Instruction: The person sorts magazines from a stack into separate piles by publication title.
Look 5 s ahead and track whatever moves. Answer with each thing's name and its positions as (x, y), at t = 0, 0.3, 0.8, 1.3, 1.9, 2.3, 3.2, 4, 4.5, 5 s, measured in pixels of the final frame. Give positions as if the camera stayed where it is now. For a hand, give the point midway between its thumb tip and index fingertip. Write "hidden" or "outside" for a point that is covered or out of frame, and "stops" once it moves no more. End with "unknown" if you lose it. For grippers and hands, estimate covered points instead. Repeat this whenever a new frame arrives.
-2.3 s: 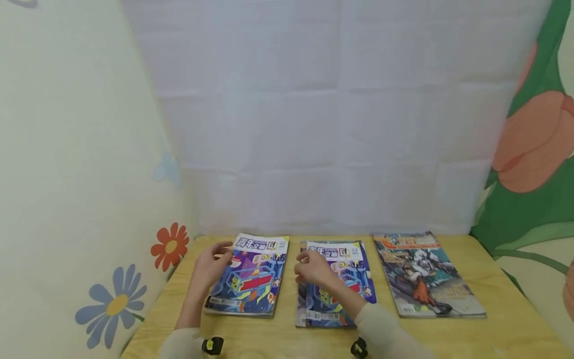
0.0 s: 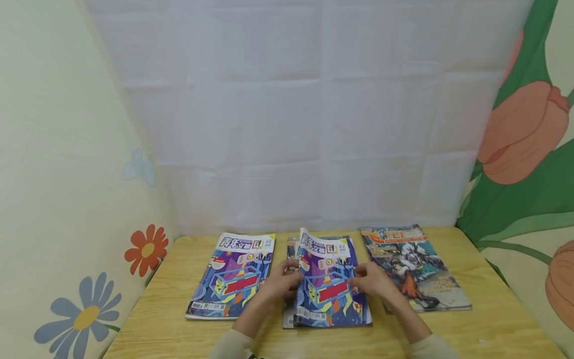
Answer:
purple illustrated magazine: (329, 278) (330, 278) (333, 275) (320, 269) (281, 262) (250, 264) (234, 272) stops
left hand: (282, 268) (283, 270) (284, 269) (273, 261) (236, 255) (208, 257) (190, 265) (206, 253) (245, 261) (271, 274)
right hand: (332, 279) (338, 274) (341, 274) (332, 265) (294, 257) (266, 261) (247, 269) (267, 259) (302, 258) (335, 261)

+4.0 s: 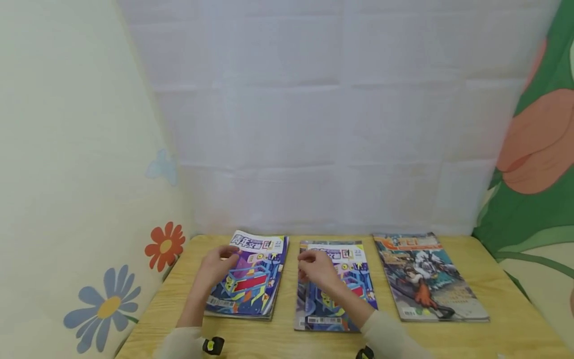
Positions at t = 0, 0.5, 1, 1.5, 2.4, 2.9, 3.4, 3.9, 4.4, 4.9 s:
purple illustrated magazine: (339, 285) (339, 285) (339, 285) (339, 285) (342, 284) (345, 284) (344, 281) (330, 273) (302, 267) (275, 265)
left hand: (221, 251) (258, 261) (284, 275) (290, 277) (292, 274) (295, 280) (296, 277) (283, 271) (255, 264) (230, 259)
right hand: (280, 260) (314, 260) (347, 264) (353, 278) (353, 281) (352, 280) (355, 280) (342, 270) (314, 262) (289, 264)

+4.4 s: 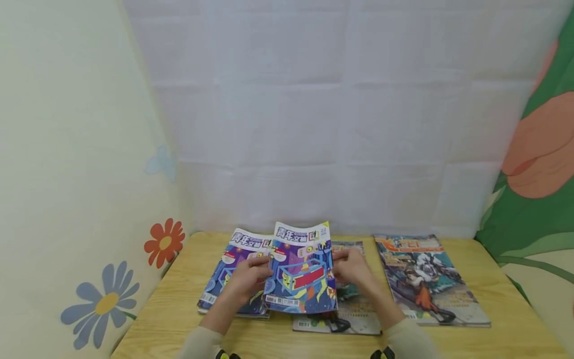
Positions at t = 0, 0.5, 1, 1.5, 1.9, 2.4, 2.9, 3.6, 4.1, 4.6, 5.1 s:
purple illustrated magazine: (301, 267) (274, 264) (255, 262) (245, 267) (245, 270) stops
left hand: (255, 263) (229, 258) (210, 254) (201, 256) (203, 261) (203, 253) (242, 258) (277, 272) (283, 274) (282, 271) (288, 268)
right hand: (314, 263) (289, 264) (268, 262) (256, 268) (257, 270) (268, 267) (291, 264) (336, 271) (349, 286) (348, 280) (348, 278)

